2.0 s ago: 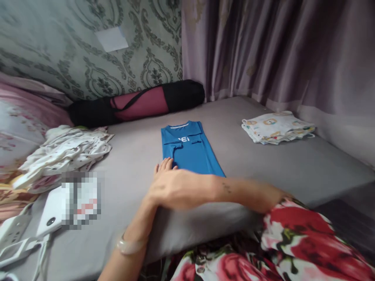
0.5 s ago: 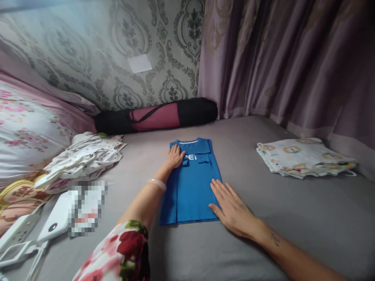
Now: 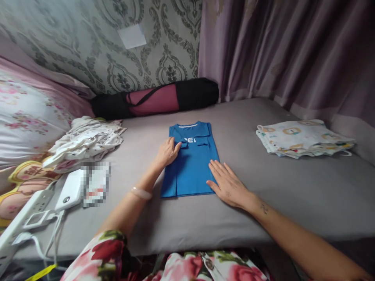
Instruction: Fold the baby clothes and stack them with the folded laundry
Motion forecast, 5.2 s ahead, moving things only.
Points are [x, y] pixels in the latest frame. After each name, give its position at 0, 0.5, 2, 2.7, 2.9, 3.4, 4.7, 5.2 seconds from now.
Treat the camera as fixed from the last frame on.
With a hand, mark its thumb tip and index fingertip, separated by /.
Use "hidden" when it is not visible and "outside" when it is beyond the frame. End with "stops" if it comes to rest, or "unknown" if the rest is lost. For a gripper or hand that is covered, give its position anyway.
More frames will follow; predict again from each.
blue baby shirt: [191, 160] [191, 160] [190, 151] stops
left hand: [180, 144]/[175, 139] [173, 201]/[174, 184] [167, 168]/[169, 172] [167, 163]/[167, 162] [165, 162]/[165, 157] [185, 169]/[185, 157] [189, 169]/[188, 155] [183, 166]/[181, 154]
right hand: [207, 182]/[208, 164] [211, 195]/[207, 176] [217, 163]/[214, 165] [220, 164]/[217, 154] [219, 162]/[216, 154] [196, 179]/[188, 166] [195, 168]/[189, 157] unknown

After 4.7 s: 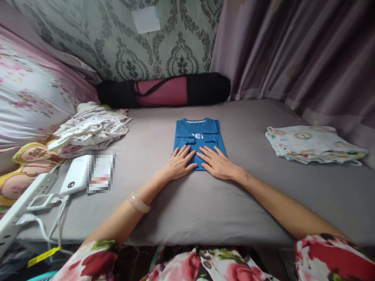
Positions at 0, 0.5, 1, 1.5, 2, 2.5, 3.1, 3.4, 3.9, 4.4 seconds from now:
blue baby shirt: [199, 143] [199, 143] [199, 143] [199, 143] [199, 143] [199, 144] [200, 143] [201, 143] [199, 155] [201, 161]
left hand: [196, 165]/[195, 151] [189, 161]/[188, 150] [196, 164]/[194, 152] [190, 164]/[189, 151] [184, 173]/[186, 161] [183, 165]/[184, 164] [176, 163]/[183, 157] [172, 164]/[183, 156] [171, 179]/[181, 174] [172, 172]/[171, 175]

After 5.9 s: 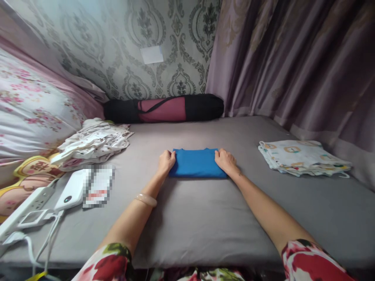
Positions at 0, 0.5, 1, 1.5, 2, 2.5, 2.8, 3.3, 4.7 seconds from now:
left hand: [174, 152]/[172, 155] [190, 160]/[188, 152] [193, 163]/[191, 154] [188, 157]/[188, 150] [188, 159]/[188, 153] [195, 165]/[194, 156] [196, 165]/[193, 156] [191, 160]/[182, 151] [174, 155]/[177, 150]
right hand: [217, 152]/[219, 155] [197, 160]/[196, 150] [196, 162]/[193, 153] [193, 160]/[191, 151] [191, 163]/[190, 154] [199, 161]/[198, 152] [199, 161]/[198, 152] [205, 158]/[210, 149] [205, 158]/[209, 150]

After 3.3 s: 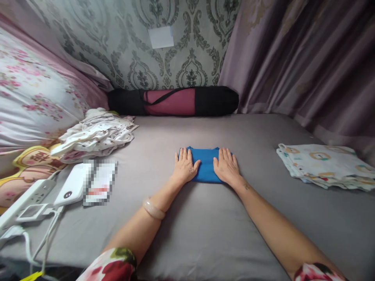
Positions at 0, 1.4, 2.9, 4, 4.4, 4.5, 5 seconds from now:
left hand: [200, 160]/[190, 150] [181, 154]/[185, 147] [174, 151]/[178, 144] [185, 153]/[185, 147] [193, 154]/[188, 148] [193, 155]/[189, 150] [199, 155]/[194, 149]
right hand: [216, 159]/[221, 150] [216, 159]/[220, 150] [175, 162]/[179, 152] [223, 150]/[223, 150] stops

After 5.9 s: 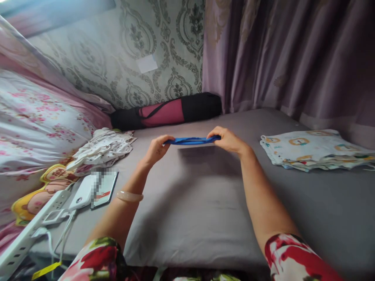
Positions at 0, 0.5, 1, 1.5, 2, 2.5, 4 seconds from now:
blue baby shirt: [192, 141] [193, 158] stops
left hand: [170, 145]/[175, 141] [168, 171]/[177, 170] [183, 154]/[186, 150] [193, 160]/[191, 152] [187, 157]/[190, 151] [183, 153]/[186, 147] [183, 152]/[179, 146]
right hand: [215, 143]/[206, 141] [211, 169]/[208, 167] [199, 145]/[196, 140] [195, 157]/[194, 150] [194, 155]/[193, 149] [187, 158]/[187, 149] [202, 149]/[205, 141]

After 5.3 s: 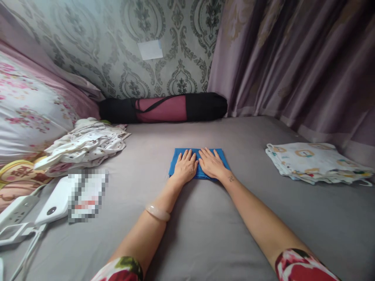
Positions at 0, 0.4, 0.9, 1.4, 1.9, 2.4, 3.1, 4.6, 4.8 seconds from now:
blue baby shirt: [199, 163] [199, 163] [199, 163] [199, 163] [199, 163] [199, 163] [198, 165] [201, 166] [213, 164]
left hand: [197, 161]/[196, 154] [190, 161]/[192, 156] [194, 162]/[190, 155] [191, 159]/[184, 151] [190, 160]/[182, 152] [185, 158]/[178, 152] [178, 157]/[174, 159] [182, 156]/[182, 151] [199, 147]/[200, 144]
right hand: [201, 159]/[199, 151] [195, 163]/[193, 155] [200, 160]/[200, 151] [206, 156]/[208, 148] [209, 157]/[214, 149] [209, 157]/[212, 149] [218, 154]/[220, 150] [219, 162]/[219, 154] [228, 162]/[225, 155]

